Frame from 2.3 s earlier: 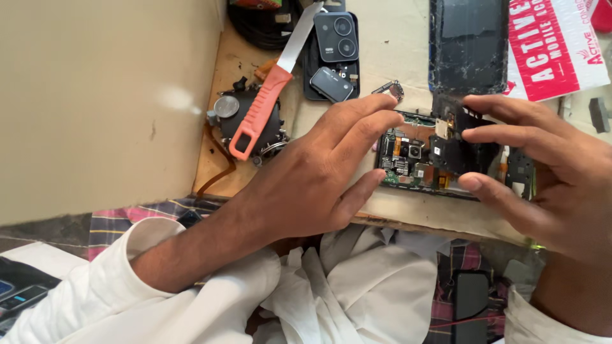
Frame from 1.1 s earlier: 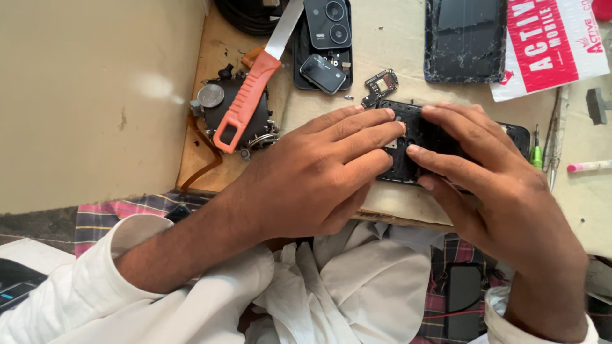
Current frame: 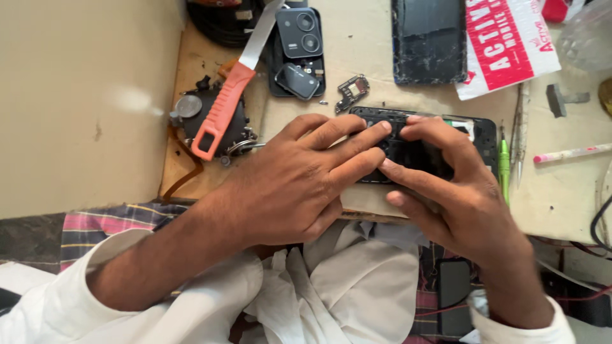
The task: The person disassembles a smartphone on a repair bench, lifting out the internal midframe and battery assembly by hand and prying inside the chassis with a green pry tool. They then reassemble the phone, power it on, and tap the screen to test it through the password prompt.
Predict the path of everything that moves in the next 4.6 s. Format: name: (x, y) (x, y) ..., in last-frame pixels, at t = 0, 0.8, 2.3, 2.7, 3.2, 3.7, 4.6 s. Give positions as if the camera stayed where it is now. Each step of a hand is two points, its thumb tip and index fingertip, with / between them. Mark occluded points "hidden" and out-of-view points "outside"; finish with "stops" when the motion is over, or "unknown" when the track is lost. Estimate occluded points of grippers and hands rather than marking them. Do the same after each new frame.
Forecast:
black plastic phone midframe cover: (399, 148) (397, 153) (413, 133) (407, 148) (407, 149) (399, 150) (395, 149)
left hand: (339, 202)/(371, 148) (356, 188)/(376, 113) (369, 196)/(362, 134) (364, 195)/(363, 136) (356, 181)/(355, 137) (352, 171)/(351, 132) (353, 182)/(357, 138)
right hand: (384, 202)/(380, 166) (387, 187)/(404, 134) (434, 148)/(426, 122) (411, 181)/(411, 142) (400, 189)/(404, 149) (400, 190)/(395, 150) (389, 193)/(386, 136)

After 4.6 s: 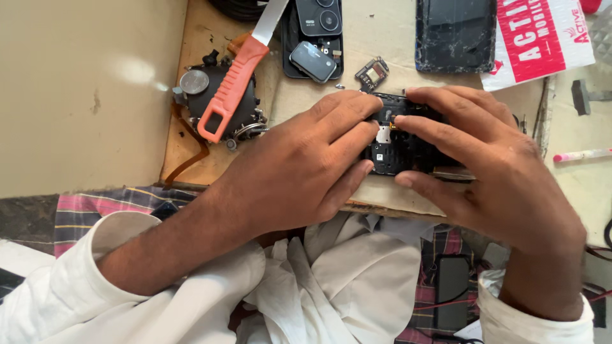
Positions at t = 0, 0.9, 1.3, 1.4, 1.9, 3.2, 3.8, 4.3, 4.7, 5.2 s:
left hand: (364, 170)/(372, 123) (358, 163)/(389, 69) (361, 162)/(379, 124) (354, 164)/(376, 133) (367, 174)/(367, 158) (360, 195)/(373, 153) (364, 184)/(374, 142) (361, 191)/(370, 157) (362, 189)/(388, 148) (373, 184)/(384, 138)
right hand: (401, 183)/(403, 122) (404, 181)/(390, 137) (398, 180)/(389, 135) (399, 177)/(389, 135) (408, 168)/(409, 135) (403, 182)/(415, 146) (401, 189)/(408, 144) (400, 182)/(401, 142) (403, 187)/(399, 150) (402, 194)/(422, 127)

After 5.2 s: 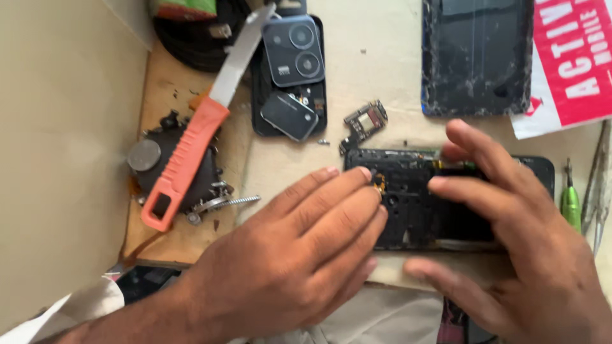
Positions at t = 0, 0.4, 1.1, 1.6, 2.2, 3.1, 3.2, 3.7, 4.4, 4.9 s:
black plastic phone midframe cover: (413, 203) (417, 204) (437, 201) (435, 226) (430, 233) (425, 177) (412, 160) (394, 115) (433, 212) (430, 204)
left hand: (365, 265)/(377, 209) (374, 256)/(379, 208) (364, 203)/(366, 181) (362, 202)/(372, 183) (352, 204)/(368, 194) (349, 206)/(349, 133) (337, 194)/(333, 109) (298, 170)/(269, 70) (363, 235)/(377, 161) (334, 248)/(347, 218)
right hand: (407, 267)/(429, 186) (409, 256)/(437, 194) (490, 207)/(461, 186) (475, 190)/(456, 181) (466, 208)/(442, 183) (463, 213)/(459, 197) (462, 207)/(470, 191) (471, 233)/(429, 205) (408, 259)/(437, 161) (413, 248)/(419, 195)

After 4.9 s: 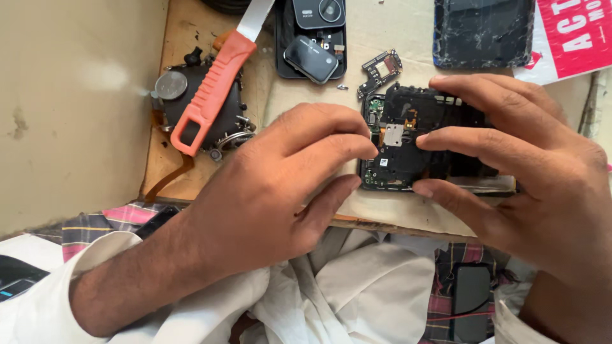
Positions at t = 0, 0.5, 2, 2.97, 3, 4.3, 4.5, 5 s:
black plastic phone midframe cover: (440, 140) (427, 141) (423, 142) (423, 140) (424, 139) (429, 134) stops
left hand: (351, 181)/(367, 146) (343, 210)/(367, 176) (380, 185)/(389, 119) (369, 190)/(372, 150) (368, 190)/(371, 150) (366, 193)/(356, 161) (367, 192)/(345, 174) (365, 193)/(348, 169)
right hand: (418, 192)/(428, 137) (410, 193)/(408, 143) (399, 183)/(406, 107) (387, 202)/(404, 139) (386, 205)/(402, 138) (423, 190)/(398, 128) (421, 188)/(395, 129) (414, 193)/(396, 130)

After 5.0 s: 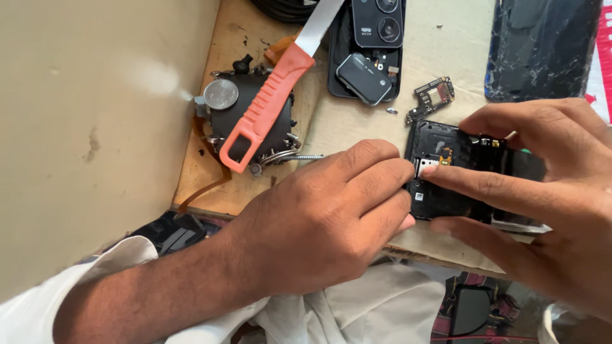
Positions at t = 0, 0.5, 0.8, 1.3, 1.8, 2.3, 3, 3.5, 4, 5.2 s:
black plastic phone midframe cover: (473, 175) (466, 172) (467, 169) (461, 170) (463, 177) (460, 179) (459, 176) (463, 174) (461, 173) (474, 181)
left hand: (403, 229)/(389, 203) (407, 230)/(403, 193) (409, 224)/(397, 196) (401, 224)/(416, 170) (402, 226)/(414, 187) (403, 231)/(426, 201) (405, 224)/(420, 193) (400, 230)/(429, 190) (404, 229)/(422, 196) (419, 226)/(451, 152)
right hand: (443, 227)/(433, 162) (435, 226)/(427, 168) (433, 231)/(425, 173) (436, 221)/(426, 174) (444, 226)/(449, 200) (434, 234)/(455, 200) (426, 228)/(445, 184) (430, 213)/(461, 179) (427, 228)/(459, 179) (448, 226)/(488, 169)

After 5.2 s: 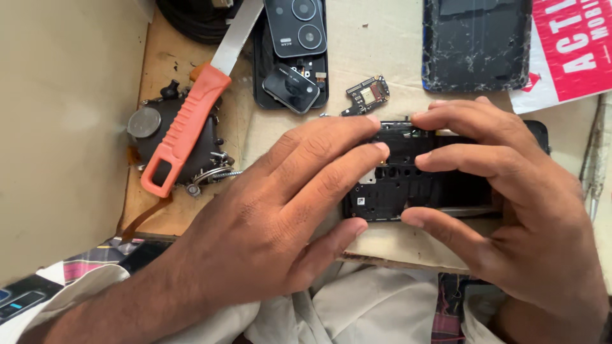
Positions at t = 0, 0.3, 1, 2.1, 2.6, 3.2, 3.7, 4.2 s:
black plastic phone midframe cover: (416, 175) (440, 178) (439, 253) (437, 248) (456, 165) (424, 173) (425, 171) (419, 174)
left hand: (364, 226)/(378, 149) (361, 229)/(373, 127) (350, 237)/(354, 200) (356, 239)/(352, 206) (355, 229)/(359, 178) (354, 234)/(347, 196) (355, 224)/(368, 184) (358, 227)/(378, 184)
right hand: (406, 223)/(432, 160) (450, 204)/(496, 182) (453, 305)/(457, 296) (447, 288)/(462, 288) (500, 157)/(510, 131) (424, 163)/(420, 119) (428, 146)/(442, 120) (432, 214)/(442, 200)

